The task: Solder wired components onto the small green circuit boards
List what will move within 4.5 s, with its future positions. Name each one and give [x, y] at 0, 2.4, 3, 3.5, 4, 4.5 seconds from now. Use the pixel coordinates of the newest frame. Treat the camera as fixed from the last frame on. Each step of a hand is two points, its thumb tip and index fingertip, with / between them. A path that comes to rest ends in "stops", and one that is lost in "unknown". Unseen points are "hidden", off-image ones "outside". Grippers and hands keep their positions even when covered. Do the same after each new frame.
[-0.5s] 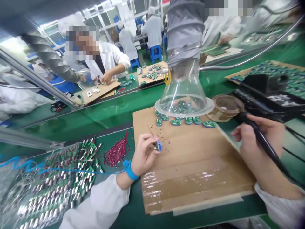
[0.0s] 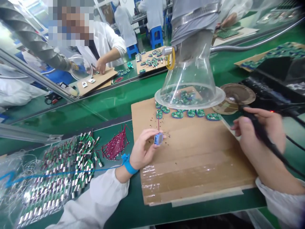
black soldering iron: hidden hidden [166, 138] [177, 134] [176, 133] [179, 136]
small green circuit board: [158, 139] hidden [160, 145] stops
wired metal connector component: hidden hidden hidden hidden [36, 161] [53, 153]
left hand: [157, 145]/[158, 133] [94, 142]/[92, 142] [91, 146]/[90, 147] [70, 146]/[69, 146] [47, 154]/[46, 155] [63, 147]/[59, 145]

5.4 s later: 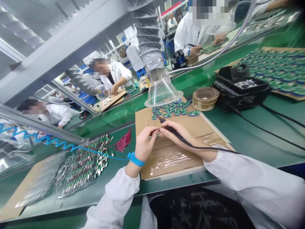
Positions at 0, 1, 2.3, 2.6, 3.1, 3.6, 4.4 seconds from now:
black soldering iron: [169, 128] [174, 133] [163, 132] [176, 124] [177, 123] [177, 125] [179, 124]
small green circuit board: [157, 134] hidden [155, 136] [156, 137] [157, 139] [159, 140] [159, 141]
left hand: [157, 132]/[159, 130] [162, 138]/[161, 139] [152, 136]/[151, 137] [152, 134]/[153, 136] [153, 137]/[153, 139] stops
right hand: [162, 129]/[162, 131] [164, 135]/[166, 137] [155, 134]/[157, 135] [170, 125]/[168, 116] [171, 122]/[174, 126] [172, 124]/[173, 127] [174, 125]/[175, 126]

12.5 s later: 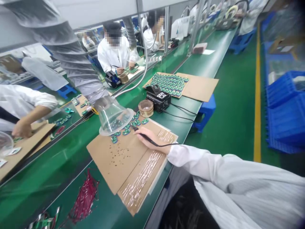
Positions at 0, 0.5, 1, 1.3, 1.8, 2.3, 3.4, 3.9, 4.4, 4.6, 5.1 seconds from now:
black soldering iron: [143, 135] [143, 134] [141, 137] [142, 137] [142, 137] [142, 136] [141, 137] [128, 156] [133, 147] [136, 142] [136, 148]
small green circuit board: hidden hidden hidden hidden hidden hidden [124, 152] [121, 159] [121, 163] stops
short red wire: hidden hidden hidden hidden hidden [83, 182] hidden [111, 173] [116, 168] [118, 168] [119, 167]
right hand: [139, 136]/[133, 135] [139, 135]/[135, 134] [137, 139]/[134, 138] [137, 139]/[134, 137] [138, 139]/[135, 137] [138, 138]/[135, 137] [138, 139]/[135, 137] [127, 161]/[120, 158] [130, 151]/[127, 146] [132, 146]/[131, 144] [132, 151]/[133, 151]

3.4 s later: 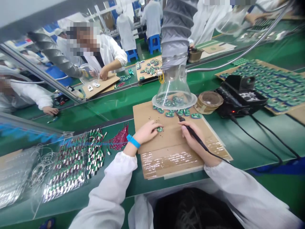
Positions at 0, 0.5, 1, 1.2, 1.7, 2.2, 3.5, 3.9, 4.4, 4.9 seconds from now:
black soldering iron: [188, 128] [165, 135] [175, 132] [180, 129] [177, 135] [176, 136] [176, 136] [177, 130] [157, 138] [162, 137]
small green circuit board: [160, 129] [157, 133] [154, 135] [154, 135] [154, 135] [154, 135] [154, 135] [154, 135] [153, 140] [155, 140]
wired metal connector component: hidden hidden hidden hidden hidden hidden hidden hidden [103, 155] [116, 148]
short red wire: hidden [146, 138] [149, 137] [151, 138] [152, 138] [152, 138] [151, 138] [152, 137] [146, 135] [150, 133]
left hand: [157, 129]/[162, 126] [144, 138]/[146, 143] [150, 138]/[150, 141] [150, 138]/[151, 141] [151, 141]/[151, 144] [151, 140]/[151, 144] [150, 140]/[150, 144] [151, 140]/[150, 144] [109, 148]/[108, 149] [119, 145]/[120, 144]
right hand: [183, 128]/[179, 124] [162, 139]/[157, 132] [170, 133]/[169, 126] [174, 130]/[174, 128] [172, 134]/[172, 134] [171, 137]/[171, 135] [171, 138]/[170, 135] [175, 131]/[172, 129] [156, 141]/[149, 138] [158, 142]/[154, 138]

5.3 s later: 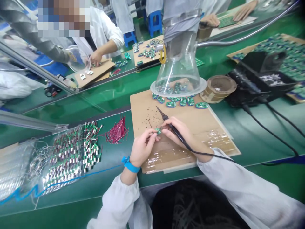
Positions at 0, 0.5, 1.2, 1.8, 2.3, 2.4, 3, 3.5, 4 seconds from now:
black soldering iron: [172, 127] [172, 130] [172, 130] [185, 128] [188, 124] [188, 125] [188, 124] [190, 123] [188, 124]
right hand: [162, 131]/[163, 128] [164, 131]/[163, 133] [163, 131]/[163, 133] [176, 128]/[175, 120] [180, 124]/[182, 127] [179, 124]/[181, 127] [180, 124]/[181, 127] [182, 121]/[184, 125] [179, 124]/[180, 127]

